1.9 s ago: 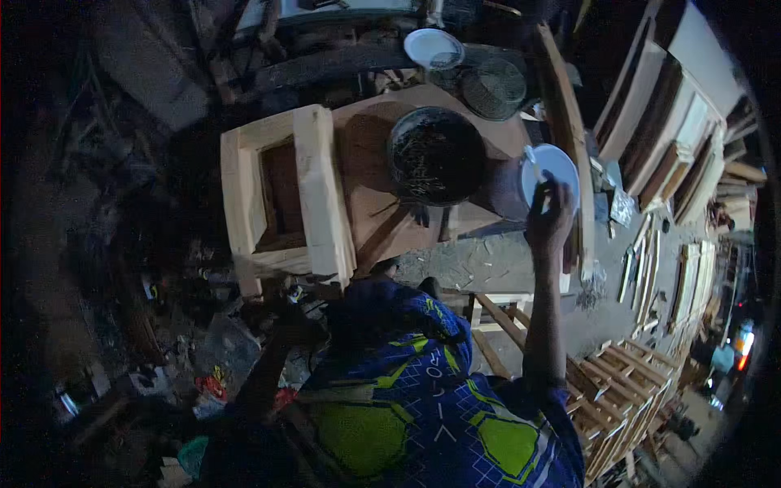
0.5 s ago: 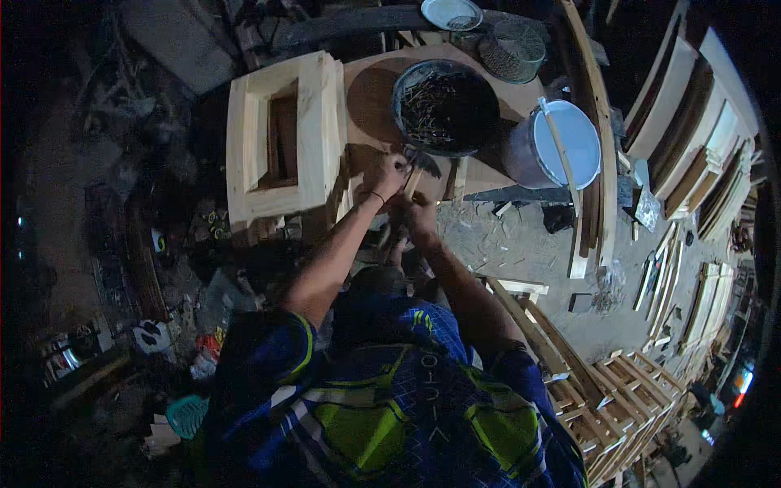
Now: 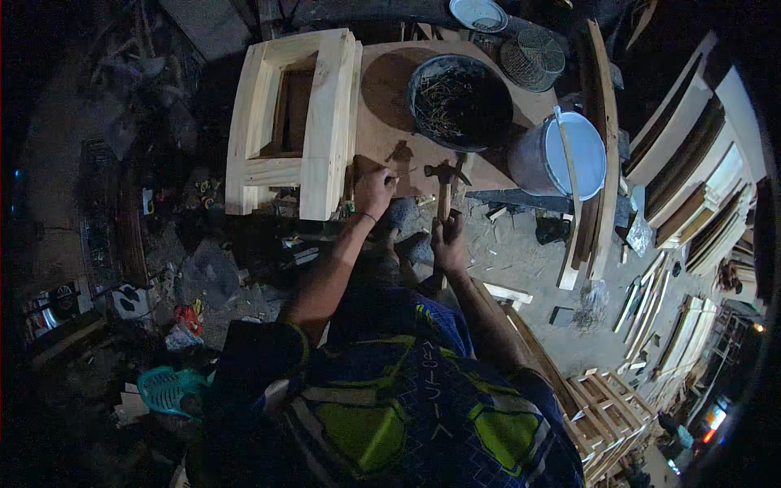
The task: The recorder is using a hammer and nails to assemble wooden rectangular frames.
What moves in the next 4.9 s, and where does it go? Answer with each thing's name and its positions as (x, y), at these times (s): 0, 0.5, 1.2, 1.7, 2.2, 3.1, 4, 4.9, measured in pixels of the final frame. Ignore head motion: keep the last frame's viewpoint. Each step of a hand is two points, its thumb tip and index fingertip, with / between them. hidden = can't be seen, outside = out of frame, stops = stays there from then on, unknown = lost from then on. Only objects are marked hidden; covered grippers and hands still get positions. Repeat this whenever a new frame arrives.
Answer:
claw hammer with wooden handle: (444, 195) (422, 186) (435, 169) (434, 191) (454, 227) (408, 149) (381, 166) (471, 202)
rectangular wooden frame: (288, 120) (288, 120) (288, 120) (288, 120) (287, 117) (270, 109) stops
long metal nail: (403, 173) (397, 150) (398, 152) (396, 161) (276, 124) hidden (267, 158) hidden
left hand: (396, 179)/(392, 173) (394, 172)/(395, 165) (392, 173)/(393, 168) (388, 176)/(385, 161) (342, 151)/(307, 129) (213, 122)/(220, 111) (259, 163)/(265, 153) (330, 154)/(327, 146)
right hand: (436, 221)/(443, 212) (428, 216)/(435, 190) (434, 208)/(450, 180) (434, 225)/(443, 193) (451, 254)/(464, 232) (394, 181)/(408, 164) (375, 201)/(391, 179) (460, 230)/(476, 212)

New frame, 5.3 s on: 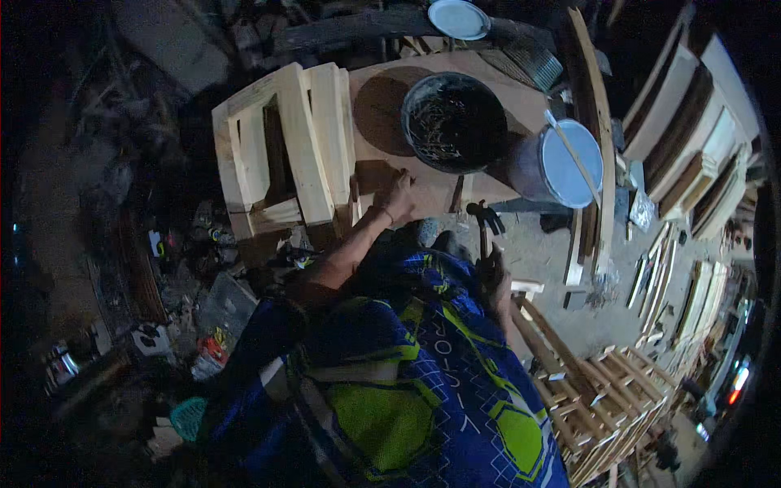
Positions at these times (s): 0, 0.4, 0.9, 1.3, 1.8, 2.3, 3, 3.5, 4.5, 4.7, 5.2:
claw hammer with wooden handle: (484, 235) (474, 197) (411, 198) (417, 211) (411, 205) (411, 205) (411, 205) (411, 205) (411, 205) (411, 205) (419, 191)
long metal nail: (411, 181) hidden hidden hidden hidden hidden hidden (349, 146) (322, 156) (327, 149) (320, 155)
few small metal nails: hidden hidden hidden hidden hidden hidden (420, 157) (339, 132) hidden hidden hidden
left hand: (410, 186)/(409, 175) (321, 210)/(323, 195) (285, 207)/(288, 196) (280, 220)/(287, 206) (272, 212)/(264, 189) (326, 195)/(326, 183) (403, 147)/(407, 141) (334, 136)/(348, 131) (325, 163)/(324, 156) (324, 172)/(320, 166) (329, 172)/(324, 171)
right hand: (480, 264)/(491, 245) (472, 230)/(481, 209) (410, 230)/(413, 207) (417, 241)/(420, 223) (446, 158)/(449, 158) (429, 143)/(432, 143) (429, 164)/(421, 148) (436, 116)/(440, 110) (344, 141)/(339, 138) (368, 167)/(366, 157) (427, 208)/(430, 195)

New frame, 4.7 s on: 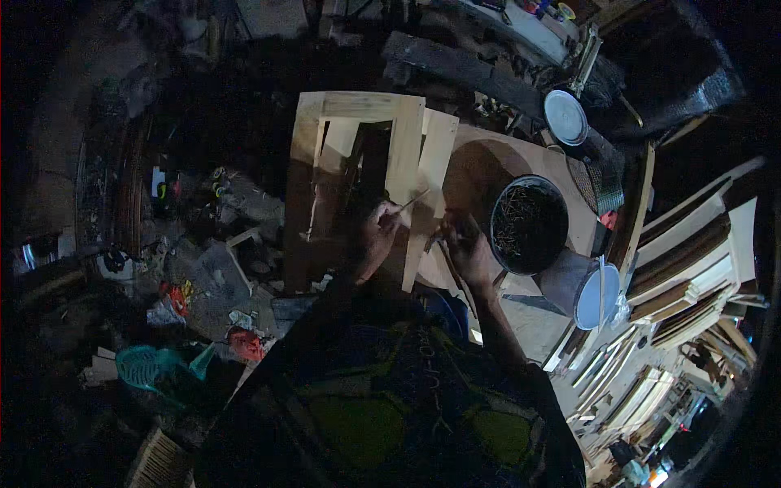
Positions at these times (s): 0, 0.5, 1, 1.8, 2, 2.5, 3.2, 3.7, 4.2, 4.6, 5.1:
claw hammer with wooden handle: (449, 259) (459, 253) (467, 227) (447, 215) (462, 212) (469, 230) (477, 232) (473, 230) (464, 233) (463, 225) (439, 119)
long metal nail: (412, 200) (391, 191) (397, 189) (400, 194) (400, 196) hidden hidden hidden hidden hidden hidden
few small metal nails: hidden hidden hidden hidden hidden (409, 84) (414, 94) (419, 93) (422, 101) stops
left hand: (398, 219)/(396, 211) (393, 211)/(388, 206) (395, 215)/(388, 204) (399, 221)/(382, 200) (395, 216)/(384, 191) (413, 90)/(413, 85) (410, 92)/(410, 85) (413, 94)/(414, 90) (420, 102)/(420, 97) (410, 104)/(412, 95) (410, 101)/(416, 89)
right hand: (446, 237)/(445, 224) (465, 276)/(471, 265) (452, 268)/(453, 253) (446, 256)/(455, 238) (463, 253)/(470, 243) (464, 264)/(466, 262) (476, 258)/(464, 264) (468, 260)/(462, 265) (461, 260)/(458, 265) (459, 259)/(459, 253) (440, 162)/(455, 154)

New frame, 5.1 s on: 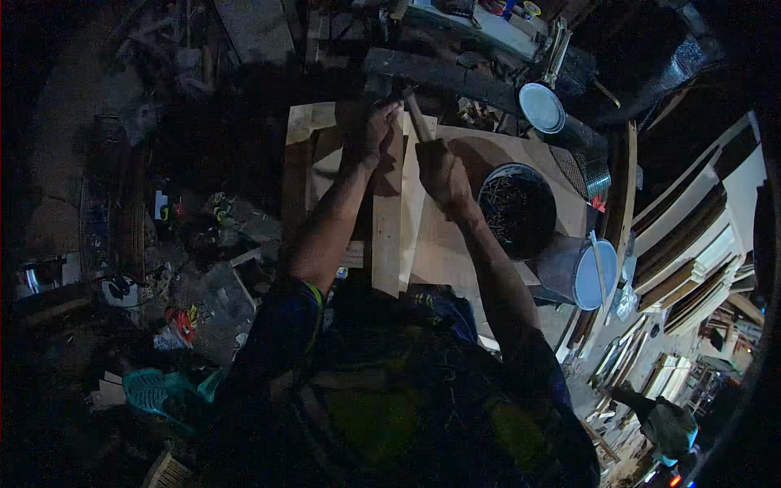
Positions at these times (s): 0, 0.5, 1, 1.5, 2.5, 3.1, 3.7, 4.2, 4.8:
claw hammer with wooden handle: (417, 120) (454, 192) (457, 215) (439, 207) (435, 214) (435, 214) (461, 250) (458, 251) (439, 238)
left hand: (391, 108)/(395, 97) (357, 155)/(370, 154) (377, 201)/(375, 195) (377, 204)/(375, 203) (375, 214)/(376, 205) (376, 218)/(364, 198) (392, 109)/(391, 105) (386, 110)/(380, 108) (394, 121)/(383, 111)
right hand: (420, 156)/(433, 148) (452, 233)/(455, 223) (454, 251)/(455, 254) (441, 242)/(442, 243) (444, 248)/(448, 231) (442, 246)/(447, 240) (465, 282)/(470, 281) (462, 280)/(463, 277) (465, 253)/(467, 251)

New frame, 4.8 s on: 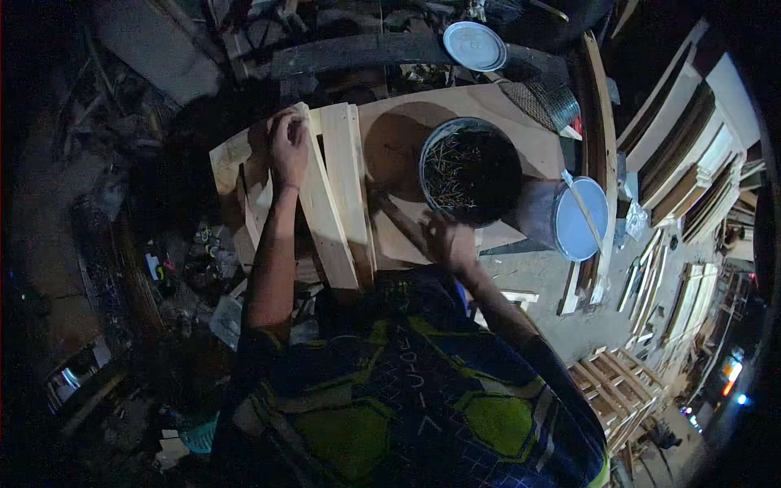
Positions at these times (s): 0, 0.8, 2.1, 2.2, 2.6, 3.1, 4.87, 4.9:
claw hammer with wooden handle: (403, 220) hidden (422, 219) (416, 220) (419, 225) (419, 225) (417, 194) (417, 193)
few small metal nails: (297, 116) (400, 217) hidden hidden hidden hidden (219, 140) (223, 138)
left hand: (308, 124)/(296, 116) (393, 226)/(397, 222) (225, 153)/(220, 149) (224, 152)/(217, 149) (238, 163)/(234, 154) (238, 173)/(221, 168) (217, 140)/(219, 139) (220, 139)/(222, 138)
right hand: (433, 228)/(436, 224) (416, 238)/(411, 227) (433, 243)/(434, 227) (444, 233)/(447, 220) (465, 158)/(468, 150) (477, 148)/(482, 140) (425, 220)/(428, 203) (427, 220)/(430, 207)

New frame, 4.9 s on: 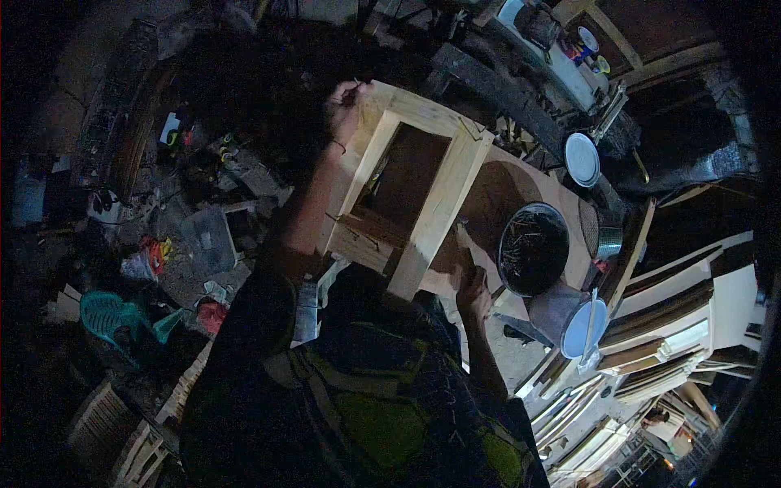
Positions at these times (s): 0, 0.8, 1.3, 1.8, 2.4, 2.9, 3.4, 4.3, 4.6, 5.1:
claw hammer with wooden handle: (466, 249) (480, 231) (392, 102) (400, 132) (488, 257) (460, 387) (479, 462) (482, 457) (487, 448) (482, 441)
rectangular wooden frame: (399, 185) (399, 185) (399, 185) (399, 185) (406, 132) (529, 178) (592, 363) (504, 404) (505, 393) (503, 389)
long metal nail: (342, 224) (342, 224) (342, 224) hidden hidden hidden hidden (543, 416) (544, 401) (538, 398)
long metal nail: (369, 242) (369, 242) (369, 242) hidden hidden hidden hidden (541, 451) (544, 438) (539, 433)
left hand: (363, 84)/(362, 84) (374, 89)/(372, 92) (370, 87)/(374, 84) (368, 94)/(370, 72) (441, 113)/(455, 132) (575, 71)/(620, 98) (619, 320)/(639, 308) (555, 385)/(542, 370) (555, 370)/(540, 360) (551, 366)/(539, 355)
right hand: (464, 276)/(472, 267) (461, 253)/(466, 250) (386, 144)/(395, 133) (399, 181)/(411, 170) (453, 280)/(456, 282) (442, 382)/(446, 381) (469, 455)/(473, 449) (482, 449)/(478, 449) (485, 440)/(479, 443) (481, 433)/(475, 435)

